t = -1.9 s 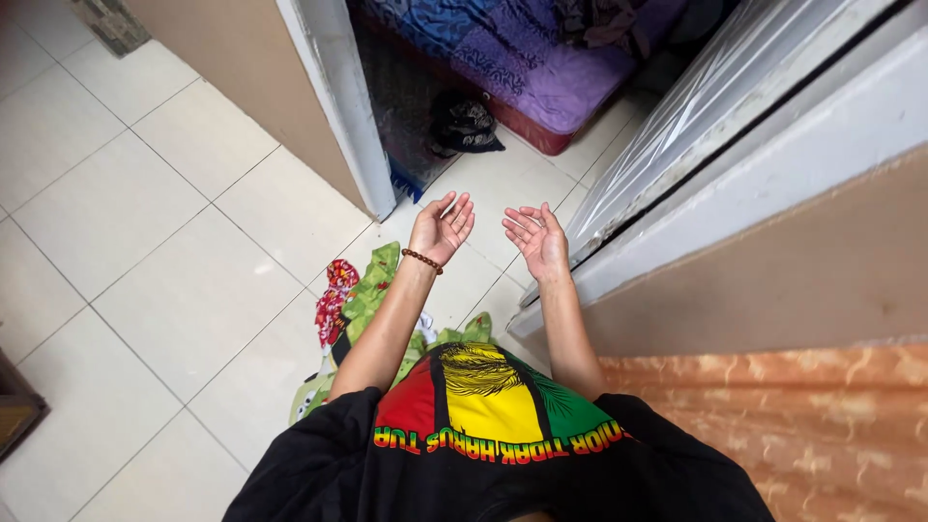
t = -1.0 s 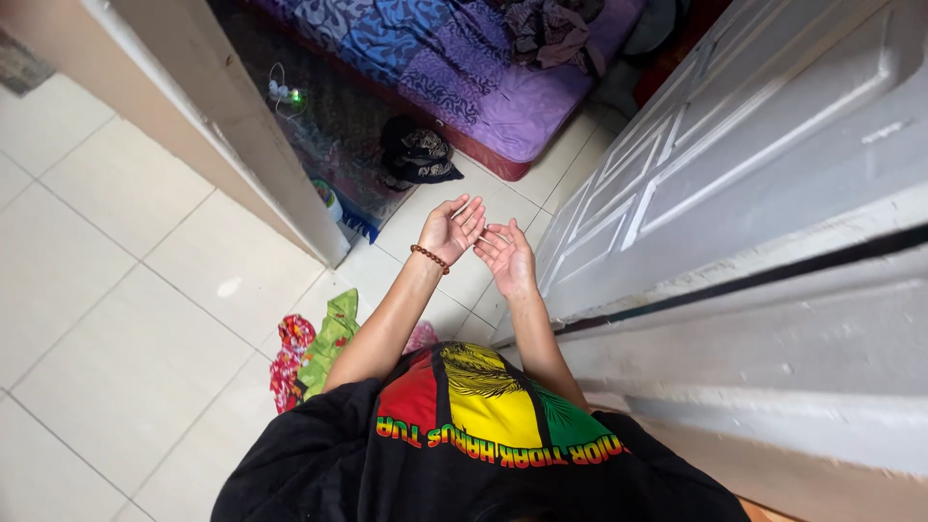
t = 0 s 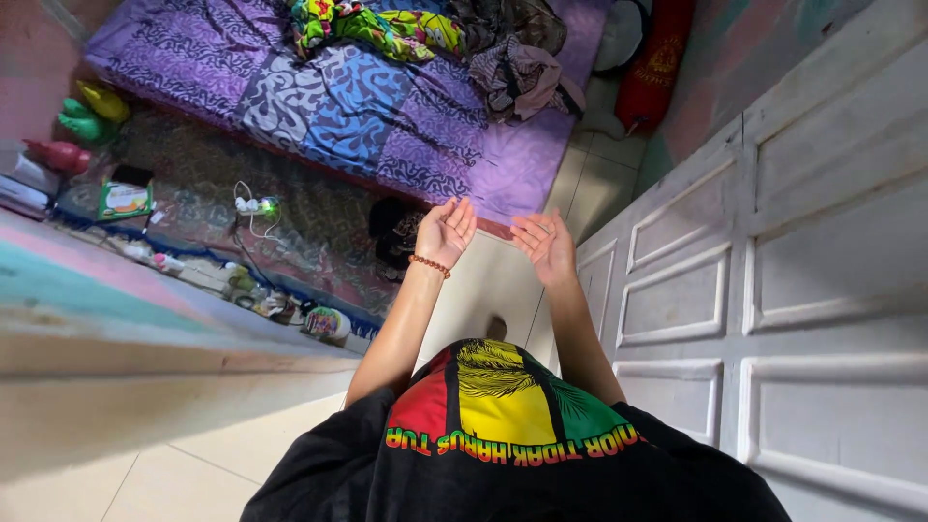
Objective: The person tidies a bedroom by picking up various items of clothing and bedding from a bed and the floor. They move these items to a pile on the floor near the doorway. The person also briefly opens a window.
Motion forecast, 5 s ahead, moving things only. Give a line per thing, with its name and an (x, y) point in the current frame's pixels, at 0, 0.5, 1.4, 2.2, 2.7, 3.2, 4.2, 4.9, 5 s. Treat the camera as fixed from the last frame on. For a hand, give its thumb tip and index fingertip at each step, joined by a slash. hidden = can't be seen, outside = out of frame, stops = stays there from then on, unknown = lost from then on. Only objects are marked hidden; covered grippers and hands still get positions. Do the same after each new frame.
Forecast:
yellow-green cartoon blanket: (370, 26) (370, 26) (370, 26) (370, 26) (370, 26) (370, 26) (370, 29) outside outside
bunch of pink striped and brown clothes: (515, 61) (515, 61) (515, 61) (515, 61) (515, 61) (515, 61) (496, 22) outside outside
left hand: (449, 205)/(453, 200) (488, 87)/(491, 83) outside outside (443, 1)/(445, 4) (422, 2)/(406, 21) (452, 29)/(451, 38) outside outside
right hand: (557, 210)/(532, 218) (600, 87)/(576, 95) outside outside outside/(487, 7) (454, 9)/(479, 8) (469, 21)/(467, 16) outside outside

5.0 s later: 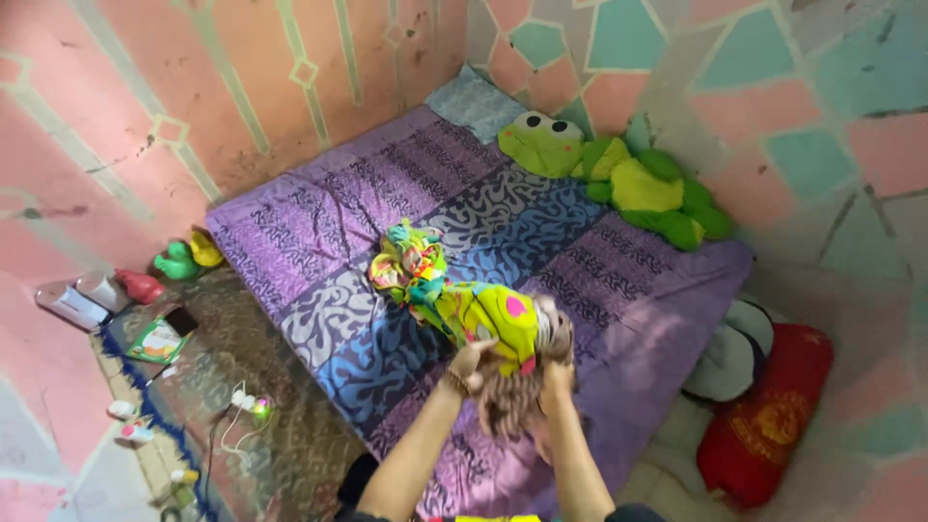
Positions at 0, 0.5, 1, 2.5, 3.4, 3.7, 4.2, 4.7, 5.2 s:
yellow-green cartoon blanket: (467, 307) (429, 360) (369, 425) outside hidden hidden hidden hidden hidden
bunch of pink striped and brown clothes: (525, 384) (497, 423) (460, 507) outside outside outside outside outside outside
left hand: (498, 339)/(509, 335) (445, 374)/(453, 361) (394, 434)/(413, 413) outside outside outside unknown
right hand: (548, 327)/(557, 308) (525, 373)/(530, 349) (512, 424)/(511, 404) outside outside outside outside outside outside

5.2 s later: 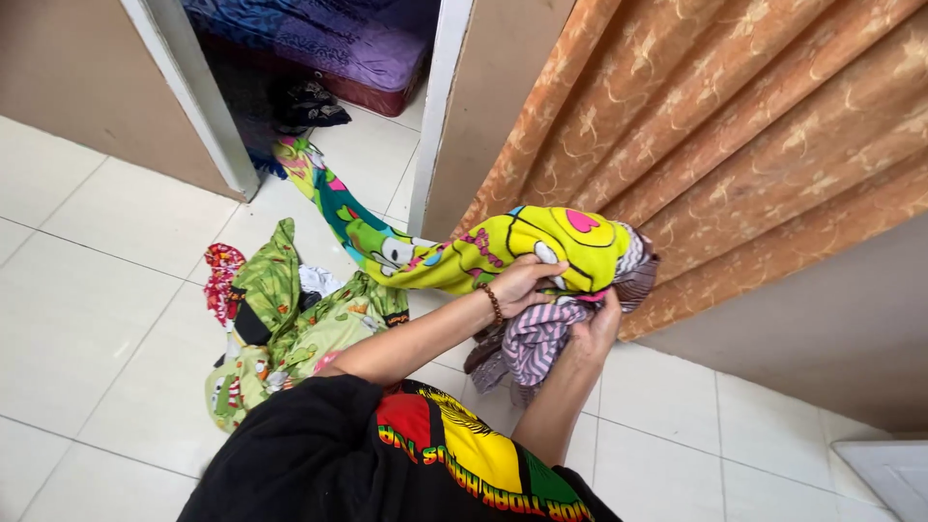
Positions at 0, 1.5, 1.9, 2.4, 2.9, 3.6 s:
yellow-green cartoon blanket: (478, 249) (189, 375) stops
bunch of pink striped and brown clothes: (548, 331) (328, 345) stops
left hand: (562, 265)/(568, 262) (271, 237)/(285, 228) (272, 241)/(285, 235) (307, 236)/(318, 232) (310, 235)/(322, 234) (247, 249)/(261, 243)
right hand: (606, 280)/(594, 265) (353, 191)/(355, 179) (376, 207)/(372, 202) (407, 212)/(399, 207) (434, 207)/(423, 202) (383, 233)/(375, 229)

